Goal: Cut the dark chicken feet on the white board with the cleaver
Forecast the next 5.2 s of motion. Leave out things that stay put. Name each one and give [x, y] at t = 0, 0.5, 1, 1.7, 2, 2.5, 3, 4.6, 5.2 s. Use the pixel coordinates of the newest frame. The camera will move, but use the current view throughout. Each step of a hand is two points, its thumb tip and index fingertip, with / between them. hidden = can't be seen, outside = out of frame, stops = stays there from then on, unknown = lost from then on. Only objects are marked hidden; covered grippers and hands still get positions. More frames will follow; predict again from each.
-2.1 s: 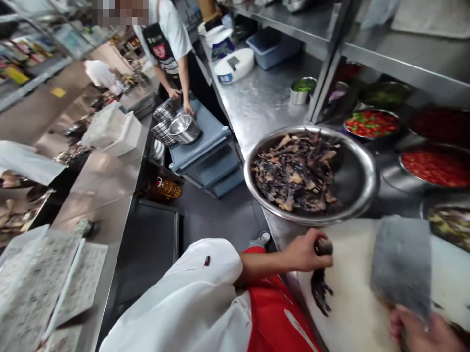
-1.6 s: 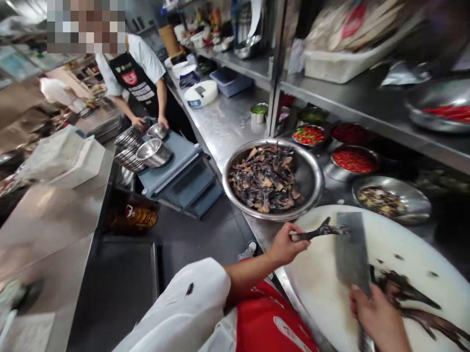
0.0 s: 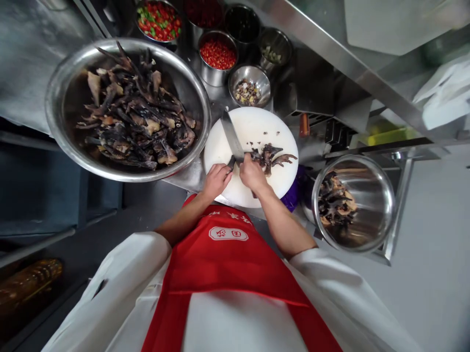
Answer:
steel cleaver: [233, 139] [237, 145] [248, 147] [282, 195] [294, 204] [407, 244] [302, 195] [289, 155] [261, 164]
dark chicken foot: [232, 161] [237, 167] [227, 172] [268, 165] [284, 175] hidden hidden hidden hidden
bunch of chopped chicken feet pieces: [271, 157] [271, 157] [271, 157] [271, 157] [271, 157] [271, 157] [279, 171] hidden hidden
left hand: [230, 175]/[231, 171] [233, 170]/[232, 169] [223, 176]/[223, 172] [271, 175]/[266, 156] [289, 184]/[283, 166] [331, 180]/[331, 165] [285, 175]/[280, 164] [272, 116]/[264, 117] [180, 84]/[178, 85]
right hand: [240, 167]/[240, 162] [241, 176]/[243, 173] [247, 177]/[248, 175] [283, 207]/[282, 206] [299, 217]/[297, 218] [366, 253]/[363, 256] [299, 213]/[298, 217] [282, 175]/[283, 166] [261, 192]/[259, 185]

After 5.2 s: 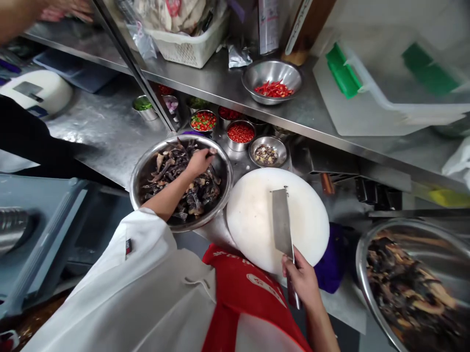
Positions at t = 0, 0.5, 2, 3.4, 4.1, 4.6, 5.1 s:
steel cleaver: [282, 224] [290, 236] [254, 206] [305, 241] [270, 211] [262, 204] [277, 225]
dark chicken foot: hidden [260, 201] [278, 229] [323, 244] stops
dark chicken foot: hidden hidden hidden hidden [258, 221] [260, 227] [256, 208]
left hand: [213, 159]/[212, 158] [254, 212]/[252, 208] [257, 241]/[259, 237] [224, 182]/[223, 182] [249, 232]/[248, 227] [251, 225]/[249, 223] [246, 230]/[252, 215]
right hand: [282, 257]/[282, 246] [297, 271]/[293, 255] [267, 235]/[266, 233] [298, 264]/[302, 270] [280, 241]/[278, 239] [274, 229]/[274, 231] [290, 260]/[285, 258]

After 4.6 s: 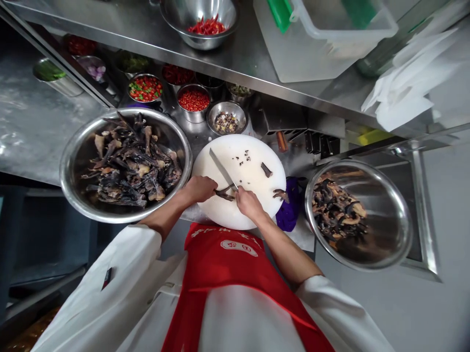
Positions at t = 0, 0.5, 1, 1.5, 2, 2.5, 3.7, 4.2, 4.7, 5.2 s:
steel cleaver: [224, 171] [239, 188] [242, 195] [246, 193] [248, 190] [244, 156] [231, 162] [227, 164] [228, 165] [234, 163]
dark chicken foot: [223, 194] [219, 177] [220, 178] [222, 179] [223, 177] [225, 184] [224, 187] [223, 188] [222, 191] [214, 199]
left hand: [214, 193]/[213, 192] [212, 200]/[216, 185] [211, 197]/[213, 186] [217, 167]/[215, 166] [215, 156]/[213, 162] [216, 164]/[211, 163] [215, 167]/[211, 167] [215, 168]/[211, 168] [215, 170]/[212, 170] [204, 178]/[202, 178]
right hand: [237, 192]/[238, 194] [251, 214]/[249, 214] [252, 220]/[251, 222] [256, 220]/[254, 212] [255, 216]/[252, 210] [245, 187]/[246, 186] [236, 188]/[235, 187] [234, 190]/[234, 189] [233, 190]/[233, 190] [241, 192]/[241, 194]

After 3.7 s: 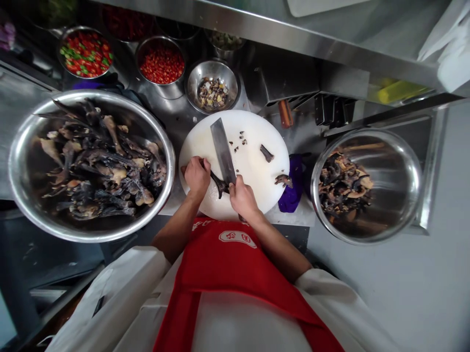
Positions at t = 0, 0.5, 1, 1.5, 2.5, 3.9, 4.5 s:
steel cleaver: [223, 154] [218, 156] [219, 157] [227, 156] [218, 167] [242, 193] [239, 188]
dark chicken foot: [218, 182] [217, 184] [217, 186] [208, 199] [212, 196] [210, 173] [209, 174]
left hand: [205, 160]/[200, 160] [205, 162]/[201, 161] [205, 164]/[202, 164] [193, 178]/[191, 177] [200, 175]/[198, 173] [212, 197]/[211, 186] [211, 195]/[211, 184]
right hand: [232, 185]/[231, 182] [230, 187]/[229, 184] [229, 187]/[229, 184] [237, 191]/[238, 192] [226, 199]/[228, 195] [256, 227]/[253, 219] [255, 218]/[253, 216]

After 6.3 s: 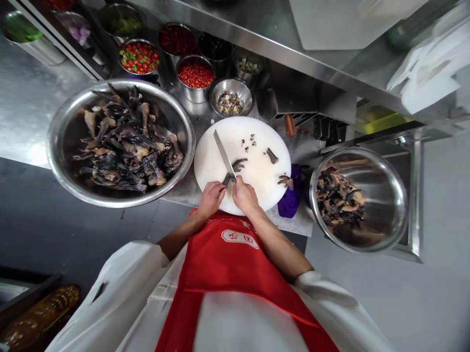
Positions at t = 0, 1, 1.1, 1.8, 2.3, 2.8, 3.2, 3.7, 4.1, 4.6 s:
steel cleaver: [225, 156] [286, 163] [299, 171] [237, 188] [253, 181] [253, 178] [255, 179] [257, 178] [255, 175] [243, 128]
dark chicken foot: [228, 177] [243, 165] [252, 165] [262, 167] stops
dark chicken foot: hidden hidden hidden hidden hidden [169, 139] [228, 157] [222, 155] [222, 164] [222, 166]
left hand: [224, 190]/[225, 187] [243, 173]/[244, 157] [255, 173]/[256, 158] unknown
right hand: [233, 182]/[234, 181] [275, 197]/[274, 198] [282, 202]/[282, 205] [253, 209]/[250, 211] [260, 205]/[260, 207] [259, 203]/[260, 205] [260, 202]/[262, 206] [260, 203]/[259, 201] [259, 203]/[258, 194] [246, 169]/[245, 165]

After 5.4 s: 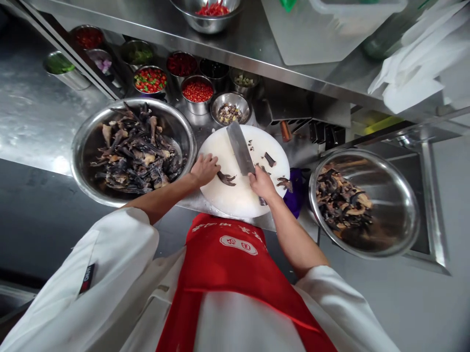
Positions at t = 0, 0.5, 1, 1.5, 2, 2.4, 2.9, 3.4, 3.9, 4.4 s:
steel cleaver: [241, 150] [235, 149] [233, 154] [236, 142] [239, 137] [229, 151] [230, 165] [228, 168] [226, 171] [223, 164]
dark chicken foot: [223, 177] [229, 175] [224, 177] [227, 176] [227, 176] [227, 178] [219, 182] [223, 174] [223, 181] [227, 185]
left hand: [215, 171]/[219, 173] [228, 175]/[229, 172] [223, 177]/[224, 176] [226, 177]/[225, 175] [226, 178]/[226, 175] [226, 178]/[225, 175] [214, 178]/[221, 176] [215, 178]/[215, 175] [220, 190]/[220, 184] [225, 196]/[226, 194]
right hand: [250, 174]/[249, 173] [247, 174]/[247, 174] [244, 177]/[244, 177] [240, 172]/[241, 172] [242, 169]/[242, 169] [236, 176]/[236, 175] [242, 183]/[241, 185] unknown

